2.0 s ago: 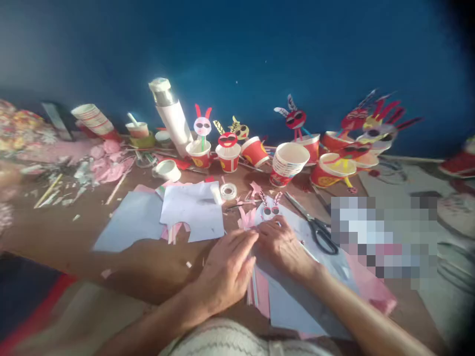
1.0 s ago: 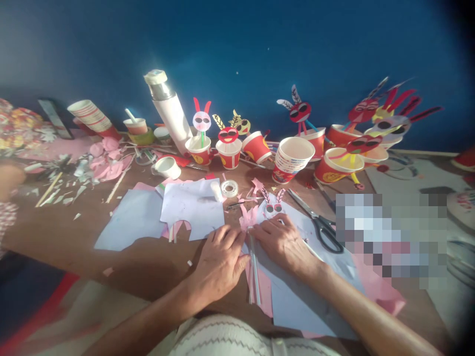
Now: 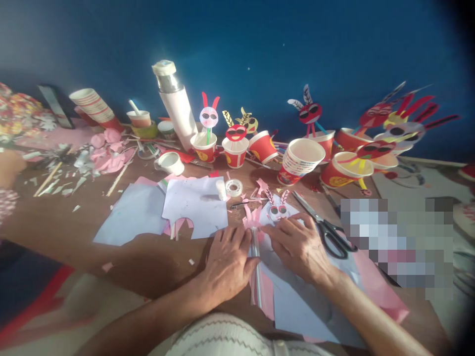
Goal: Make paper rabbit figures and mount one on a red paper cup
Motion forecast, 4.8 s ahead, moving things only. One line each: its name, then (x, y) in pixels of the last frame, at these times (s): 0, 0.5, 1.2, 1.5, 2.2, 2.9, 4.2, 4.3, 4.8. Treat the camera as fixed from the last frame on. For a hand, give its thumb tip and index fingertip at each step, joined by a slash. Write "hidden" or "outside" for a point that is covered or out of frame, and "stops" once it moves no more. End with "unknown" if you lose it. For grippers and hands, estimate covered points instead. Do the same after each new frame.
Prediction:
pink paper rabbit on white straws: (255, 240) (255, 240) (255, 240) (255, 240) (255, 240) (255, 240) (252, 235) (253, 235) (254, 225)
left hand: (257, 259)/(253, 234) (257, 258)/(254, 234) (257, 259)/(255, 234) (255, 259)/(253, 235) (258, 262)/(253, 236) (256, 260)/(251, 235) (255, 242)/(256, 219) (257, 244)/(260, 228) (250, 221)/(240, 228)
right hand: (276, 234)/(264, 232) (274, 239)/(262, 236) (274, 237)/(262, 234) (274, 237)/(263, 236) (277, 244)/(266, 244) (265, 228)/(262, 213) (269, 225)/(266, 207) (271, 223)/(268, 205) (283, 201)/(270, 199)

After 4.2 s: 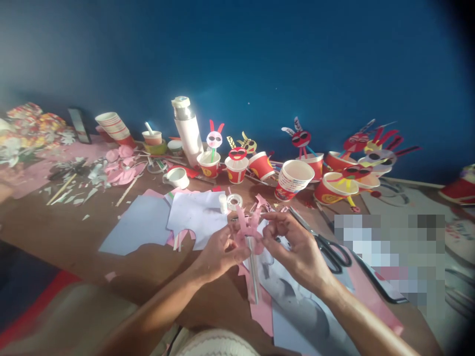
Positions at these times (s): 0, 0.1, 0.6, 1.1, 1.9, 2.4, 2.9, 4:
pink paper rabbit on white straws: (251, 244) (251, 244) (252, 235) (257, 230) (248, 235) (247, 234) (230, 226) (232, 226)
left hand: (253, 249)/(255, 230) (255, 250)/(258, 237) (249, 230)/(241, 237) (258, 225)/(256, 224) (265, 224)/(262, 231) (260, 222)/(259, 229) (236, 211)/(235, 213) (239, 210)/(235, 215)
right hand: (266, 235)/(264, 219) (267, 232)/(265, 217) (278, 214)/(267, 212) (267, 225)/(267, 237) (261, 234)/(258, 243) (261, 231)/(256, 234) (285, 243)/(280, 249) (333, 249)/(327, 241)

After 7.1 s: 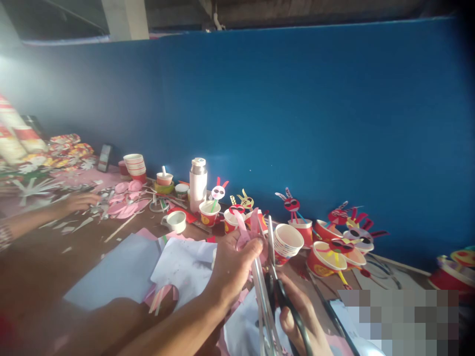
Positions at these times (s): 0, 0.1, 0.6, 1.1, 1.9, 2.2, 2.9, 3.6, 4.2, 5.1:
pink paper rabbit on white straws: (255, 259) (256, 259) (254, 258) (252, 257) (250, 257) (249, 258) (248, 256) (253, 257) (280, 288) (276, 252)
black-handled scissors: (272, 271) (273, 271) (272, 270) (272, 270) (272, 271) (271, 271) (272, 270) (299, 256) (312, 262) (340, 252)
left hand: (260, 241)/(265, 244) (259, 240)/(264, 244) (259, 239)/(261, 245) (259, 240)/(259, 247) (259, 239)/(261, 242) (259, 239)/(260, 243) (259, 240)/(258, 245) (266, 238)/(263, 243) (303, 277)/(295, 282) (272, 249)/(269, 251)
right hand: (281, 313)/(259, 277) (281, 312)/(260, 277) (283, 312)/(259, 285) (280, 309)/(263, 290) (279, 308)/(261, 297) (278, 307)/(262, 297) (276, 302)/(266, 298) (301, 287)/(287, 277) (287, 289)/(287, 265) (316, 271)/(318, 259)

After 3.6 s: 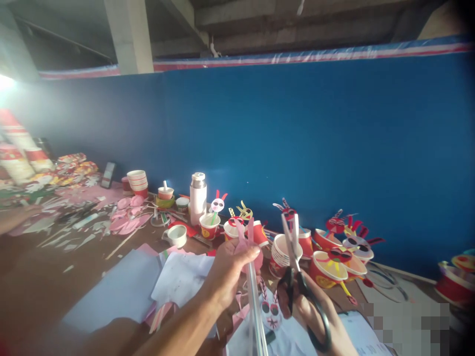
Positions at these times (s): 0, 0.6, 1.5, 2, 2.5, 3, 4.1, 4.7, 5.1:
pink paper rabbit on white straws: (250, 267) (277, 298) (271, 261) (283, 263) (304, 268) (284, 293) (264, 275) (245, 258) (248, 260)
black-handled scissors: (294, 265) (307, 271) (332, 261) (322, 273) (349, 267) (300, 286) (320, 268) (279, 284) (278, 287)
left hand: (262, 248)/(259, 254) (297, 285)/(291, 291) (267, 258)/(265, 261) (272, 261)/(267, 270) (295, 294)/(295, 285) (289, 312)/(289, 312) (280, 282)/(279, 285) (255, 250)/(257, 255) (261, 259)/(264, 259)
right hand: (295, 295)/(284, 286) (283, 298)/(284, 275) (309, 279)/(312, 267) (296, 288)/(296, 267) (316, 286)/(316, 266) (296, 316)/(291, 288) (293, 295)/(301, 274) (282, 317)/(269, 286) (278, 324)/(264, 292)

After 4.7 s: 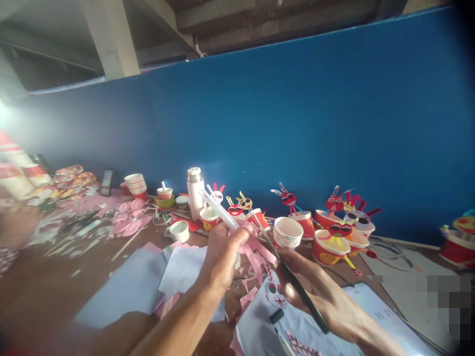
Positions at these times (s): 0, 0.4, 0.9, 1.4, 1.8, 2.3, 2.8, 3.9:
left hand: (252, 227)/(254, 231) (258, 234)/(260, 234) (259, 239)/(264, 235) (259, 237)/(265, 232) (259, 237)/(265, 233) (258, 236)/(264, 233) (259, 236)/(263, 234) (258, 236)/(259, 235)
right hand: (281, 284)/(268, 260) (278, 290)/(264, 266) (282, 287)/(265, 262) (282, 282)/(263, 258) (278, 281)/(267, 266) (277, 284)/(278, 285) (279, 284)/(279, 288) (278, 289)/(284, 293)

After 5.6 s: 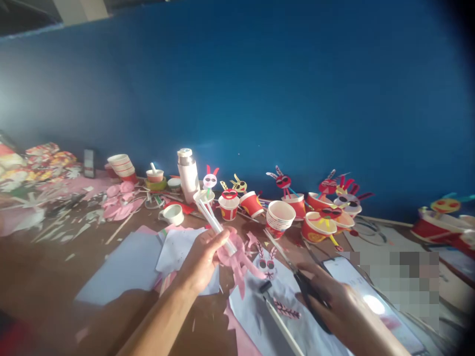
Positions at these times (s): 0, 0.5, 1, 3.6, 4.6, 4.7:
pink paper rabbit on white straws: (225, 240) (229, 258) (234, 273) (236, 257) (234, 260) (235, 261)
black-handled scissors: (298, 277) hidden hidden (275, 267) hidden hidden
left hand: (231, 230)/(236, 230) (230, 247)/(238, 250) (239, 259)/(242, 259) (240, 261)/(241, 267) (239, 262)/(240, 272) (239, 262)/(239, 273)

